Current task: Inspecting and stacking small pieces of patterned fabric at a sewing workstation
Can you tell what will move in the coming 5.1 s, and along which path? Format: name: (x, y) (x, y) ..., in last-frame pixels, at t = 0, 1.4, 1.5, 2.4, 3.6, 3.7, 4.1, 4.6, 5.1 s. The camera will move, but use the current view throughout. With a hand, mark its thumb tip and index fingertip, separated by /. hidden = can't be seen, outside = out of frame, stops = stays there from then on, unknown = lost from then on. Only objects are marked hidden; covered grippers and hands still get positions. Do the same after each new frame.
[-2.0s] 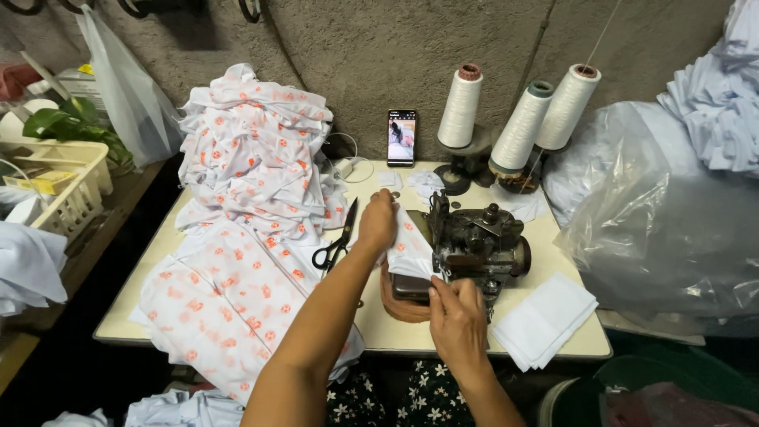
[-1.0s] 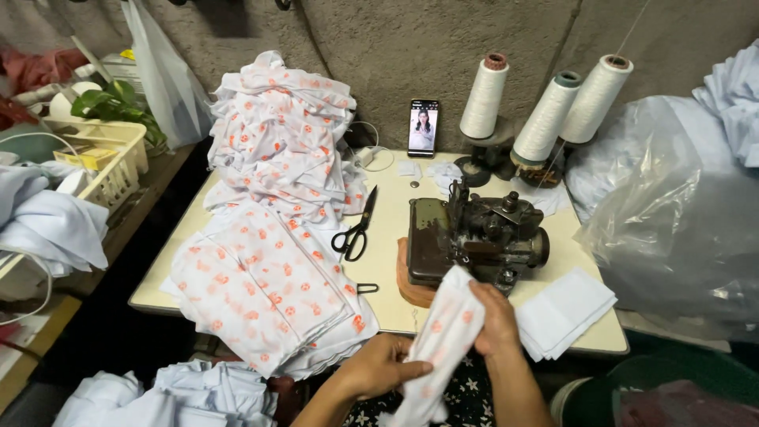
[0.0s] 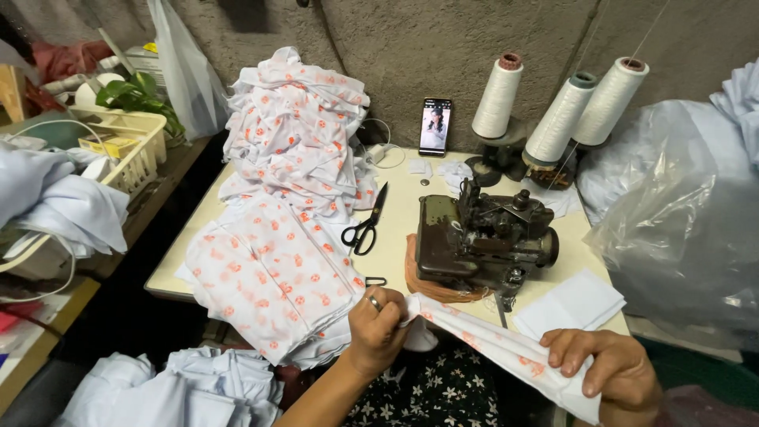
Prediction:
white baby pants with orange print: (498, 345) (580, 300) (579, 296) (566, 322) (446, 373) (421, 370) (390, 385) (375, 377) (300, 320)
left hand: (408, 302)/(397, 318) (490, 358)/(506, 347) (487, 357)/(501, 343) (456, 361)/(459, 348) unknown
right hand: (591, 387)/(588, 397) (667, 268)/(675, 241) (661, 254)/(666, 237) (655, 335)/(672, 285) (455, 337)/(452, 325) (445, 302)/(415, 292) (424, 418)/(429, 394) (393, 366)/(377, 338) (341, 248)/(330, 239)

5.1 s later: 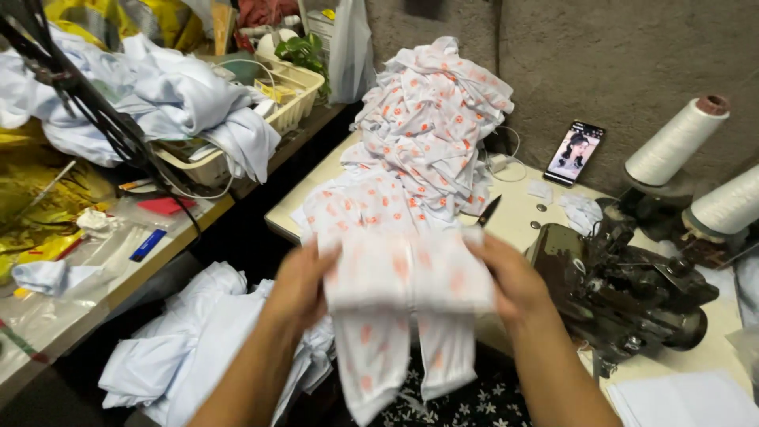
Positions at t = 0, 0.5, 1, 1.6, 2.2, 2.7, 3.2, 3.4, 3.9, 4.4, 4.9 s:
white baby pants with orange print: (406, 297) hidden (381, 236) (412, 222) (491, 279) stops
white baby pants with orange print: hidden hidden hidden hidden hidden (456, 101) (497, 251) (488, 336) (561, 410) (539, 387) outside
left hand: (354, 239)/(351, 240) (315, 193)/(311, 186) (350, 301)/(342, 299) (326, 198)/(308, 187) (404, 170)/(406, 143) (469, 103)/(468, 103) (495, 152)/(492, 147) (485, 215)/(480, 218) outside/(532, 390) (537, 352)/(537, 360) outside/(563, 423)
right hand: (466, 244)/(454, 233) (419, 200)/(423, 177) (433, 286)/(433, 260) (406, 320)/(417, 282) (401, 333)/(415, 291) (477, 326)/(486, 268) (495, 309)/(508, 298) outside/(525, 392) outside/(559, 362) (601, 397)/(596, 377) (622, 403)/(607, 392)

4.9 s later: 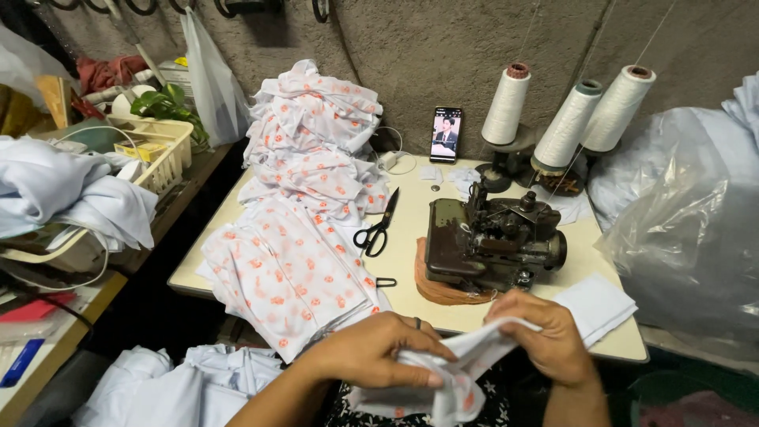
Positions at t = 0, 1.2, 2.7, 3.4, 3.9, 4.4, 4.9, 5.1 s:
white baby pants with orange print: (457, 365) (451, 321) (415, 296) (417, 294) (446, 325) (453, 328) (446, 320) (446, 311)
left hand: (436, 383)/(455, 362) (394, 283)/(389, 279) (426, 221)/(431, 214) (414, 226)/(414, 222) (472, 256)/(465, 247) (465, 276)/(475, 254) (471, 269)/(471, 257) (472, 270)/(474, 253)
right hand: (499, 326)/(487, 322) (541, 292)/(537, 279) (457, 317)/(450, 304) (456, 336)/(461, 334) (452, 376)/(452, 375) (468, 387)/(463, 376) (466, 365)/(462, 360) (465, 352)/(462, 350)

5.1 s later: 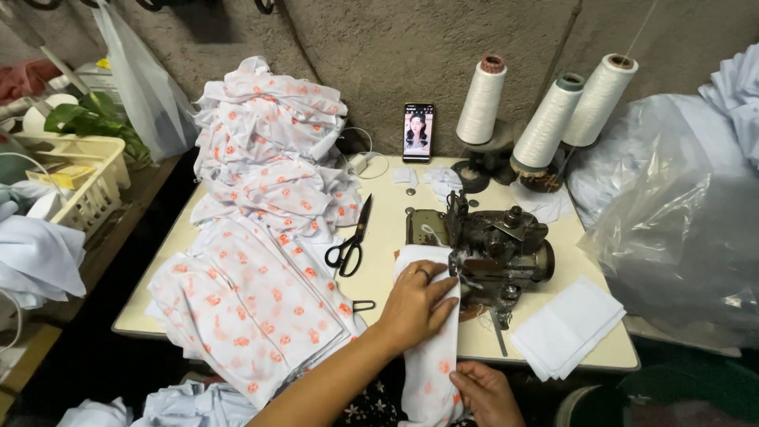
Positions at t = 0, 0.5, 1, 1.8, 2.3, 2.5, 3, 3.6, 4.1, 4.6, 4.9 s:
white baby pants with orange print: (429, 338) (428, 319) (427, 309) (434, 306) (442, 312) (443, 313) (445, 314) (449, 322) (432, 313) (426, 310) (426, 310)
left hand: (455, 299)/(456, 278) (454, 303)/(459, 282) (453, 299)/(440, 249) (405, 376)/(403, 353) (492, 416)/(491, 406) (495, 424)/(498, 412) outside/(513, 411) (417, 306)/(421, 310) (423, 311)/(430, 309) (416, 306)/(398, 302) (417, 299)/(390, 295)
right hand: (452, 375)/(448, 373) (453, 342)/(450, 340) (456, 321)/(458, 314) (472, 399)/(468, 389) (502, 414)/(509, 402) (504, 422)/(508, 409) outside/(504, 414) (534, 408)/(547, 372) (475, 424)/(465, 399) (472, 413)/(477, 401) (474, 414)/(475, 407)

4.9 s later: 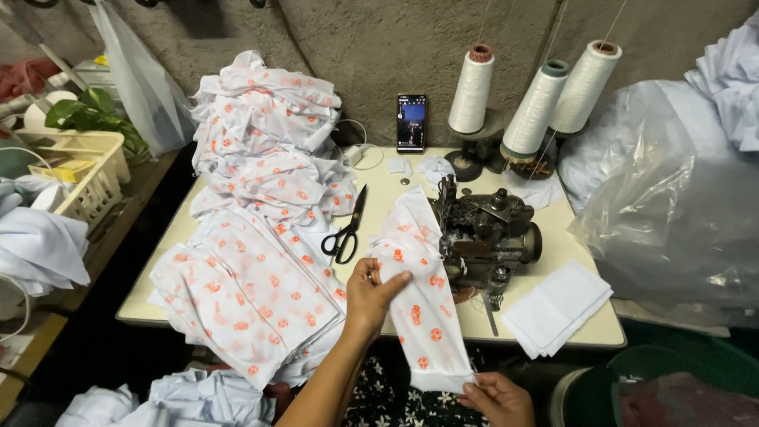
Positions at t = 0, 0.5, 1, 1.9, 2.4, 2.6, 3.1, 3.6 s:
white baby pants with orange print: (419, 288) (425, 281) (428, 280) (420, 251) (421, 252) (423, 250) (421, 233) (404, 265)
left hand: (409, 275)/(383, 272) (444, 277)/(440, 258) (451, 283)/(451, 259) (447, 289)/(451, 258) (435, 241)/(431, 236) (436, 223)/(438, 212) (424, 200)/(415, 196) (377, 240)/(379, 241)
right hand: (466, 388)/(468, 382) (474, 389)/(477, 384) (469, 384)/(476, 372) (444, 334)/(452, 323) (446, 307)/(456, 292) (445, 297)/(451, 280) (447, 280)/(446, 263) (469, 288)/(478, 284)

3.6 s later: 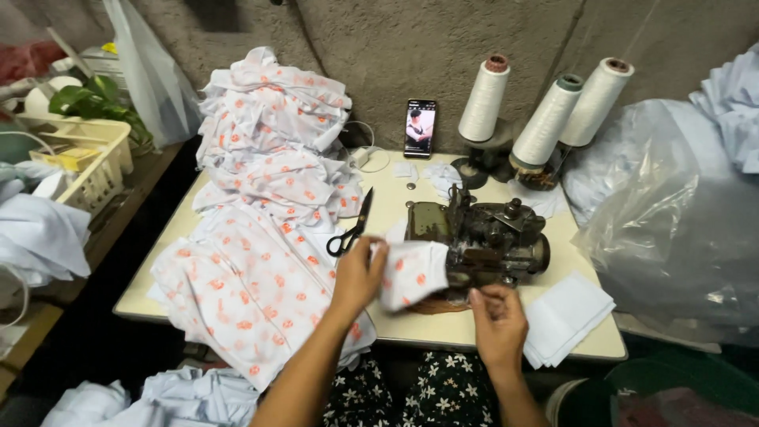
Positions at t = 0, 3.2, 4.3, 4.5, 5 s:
white baby pants with orange print: (409, 270) outside (204, 233) (240, 285) (254, 295)
right hand: (473, 296)/(482, 292) (370, 406)/(354, 402) (266, 222)/(263, 192) (307, 287)/(306, 259) (329, 307)/(324, 276)

